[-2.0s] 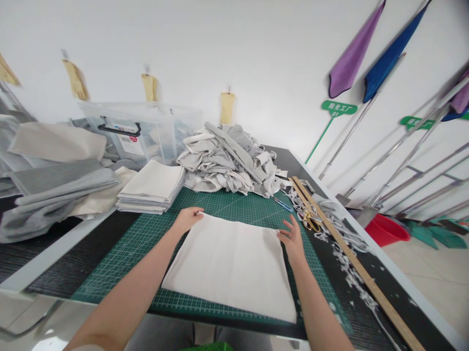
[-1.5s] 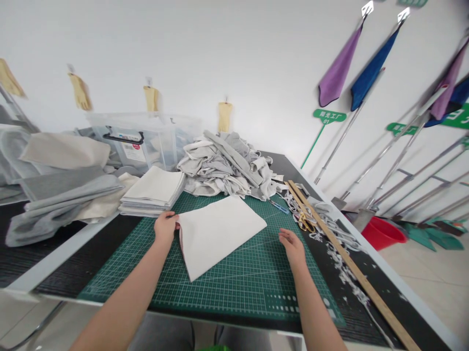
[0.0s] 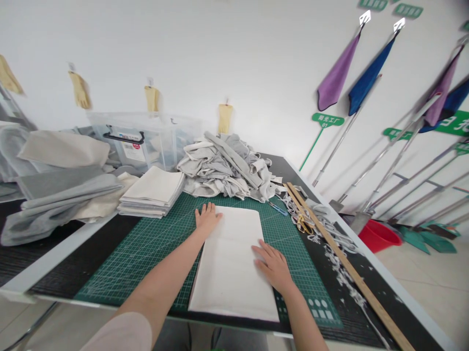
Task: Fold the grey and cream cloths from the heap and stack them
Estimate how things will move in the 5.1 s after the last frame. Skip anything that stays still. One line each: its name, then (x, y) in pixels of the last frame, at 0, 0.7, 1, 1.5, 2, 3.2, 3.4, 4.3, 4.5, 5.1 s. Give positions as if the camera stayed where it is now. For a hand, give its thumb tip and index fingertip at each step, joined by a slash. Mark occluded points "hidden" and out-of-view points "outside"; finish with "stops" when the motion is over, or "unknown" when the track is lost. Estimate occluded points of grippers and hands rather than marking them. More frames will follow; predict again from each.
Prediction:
cream cloth: (234, 261) (233, 262) (233, 258) (236, 266) (235, 279) (237, 249) (237, 245) (237, 238) stops
left hand: (220, 214)/(214, 205) (200, 266)/(213, 254) (198, 324)/(215, 286) (198, 310)/(209, 263) (206, 294)/(218, 281) (218, 226)/(217, 228) (216, 224)/(219, 221) (218, 217)/(218, 217) (219, 216)/(218, 216) (220, 217)/(221, 212)
right hand: (259, 261)/(254, 248) (282, 313)/(261, 284) (265, 301)/(255, 289) (277, 312)/(267, 303) (268, 317)/(257, 297) (260, 237)/(256, 234) (260, 235)/(257, 232) (260, 228)/(260, 226) stops

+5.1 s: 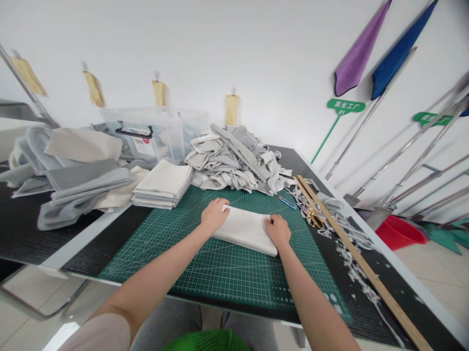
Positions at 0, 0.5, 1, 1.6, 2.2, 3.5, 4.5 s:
cream cloth: (245, 230) (245, 230) (252, 237) (248, 299) (270, 282) (223, 251) (252, 224)
left hand: (227, 209)/(228, 204) (226, 211)/(228, 200) (225, 215)/(229, 212) (213, 252)/(218, 245) (224, 249)/(231, 245) (235, 179)/(233, 179) (222, 121)/(220, 122)
right hand: (268, 220)/(269, 220) (271, 219)/(268, 218) (286, 228)/(281, 224) (305, 288)/(298, 284) (338, 263)/(341, 255) (289, 234)/(287, 243) (351, 137)/(350, 139)

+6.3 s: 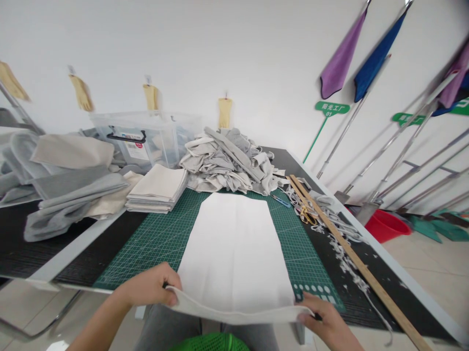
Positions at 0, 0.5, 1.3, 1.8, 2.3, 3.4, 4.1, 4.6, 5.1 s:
cream cloth: (236, 259) (229, 289) (236, 279) (236, 259) (234, 254) stops
left hand: (178, 304)/(178, 304) outside/(136, 332) (177, 257)/(175, 261) (196, 218)/(194, 220) (204, 217)/(198, 219) (204, 216)/(204, 215) (199, 218)/(200, 213) (200, 213)/(200, 213) (202, 211)/(199, 210)

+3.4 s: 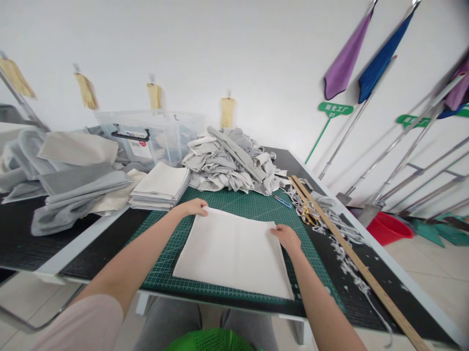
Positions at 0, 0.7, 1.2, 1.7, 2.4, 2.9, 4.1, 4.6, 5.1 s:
cream cloth: (236, 252) (235, 252) (235, 251) (234, 250) (235, 251) (228, 257) (218, 265) (226, 267) (227, 272)
left hand: (206, 215)/(206, 213) (201, 216)/(202, 212) (202, 212)/(202, 211) (204, 210)/(201, 208) (208, 217)/(208, 213) (213, 210)/(216, 204) (188, 254)/(196, 241) (187, 254)/(204, 250) (196, 272)/(208, 254)
right hand: (273, 230)/(276, 235) (273, 229)/(275, 233) (273, 229)/(275, 234) (274, 228)/(275, 230) (271, 231)/(269, 224) (268, 253)/(269, 254) (245, 268)/(243, 252) (270, 276)/(254, 259) (267, 301)/(254, 269)

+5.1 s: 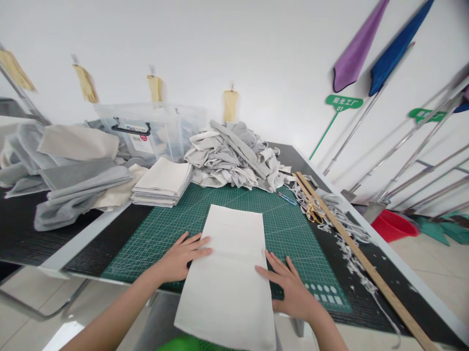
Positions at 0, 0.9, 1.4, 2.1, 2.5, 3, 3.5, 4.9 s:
cream cloth: (232, 271) (235, 271) (236, 236) (233, 236) (234, 239) (234, 240) (236, 242) (162, 172)
right hand: (273, 301)/(259, 268) (269, 278)/(258, 267) (269, 247)/(265, 254) (265, 244)/(265, 251) (265, 249)/(267, 256) (268, 252)/(268, 242) (269, 248)/(269, 242) (272, 245)/(267, 247)

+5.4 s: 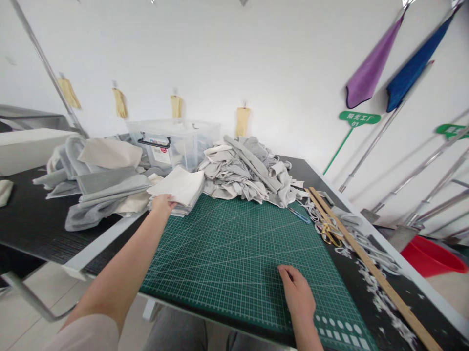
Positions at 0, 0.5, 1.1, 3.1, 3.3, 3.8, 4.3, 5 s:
grey cloth: hidden hidden hidden (232, 164) (234, 164) (249, 142) (253, 223) hidden
left hand: (173, 195)/(168, 187) (196, 174)/(191, 163) (206, 192)/(205, 180) (234, 169)/(233, 169) (234, 161)/(233, 161) (234, 119)/(233, 122) (229, 220)/(234, 221) unknown

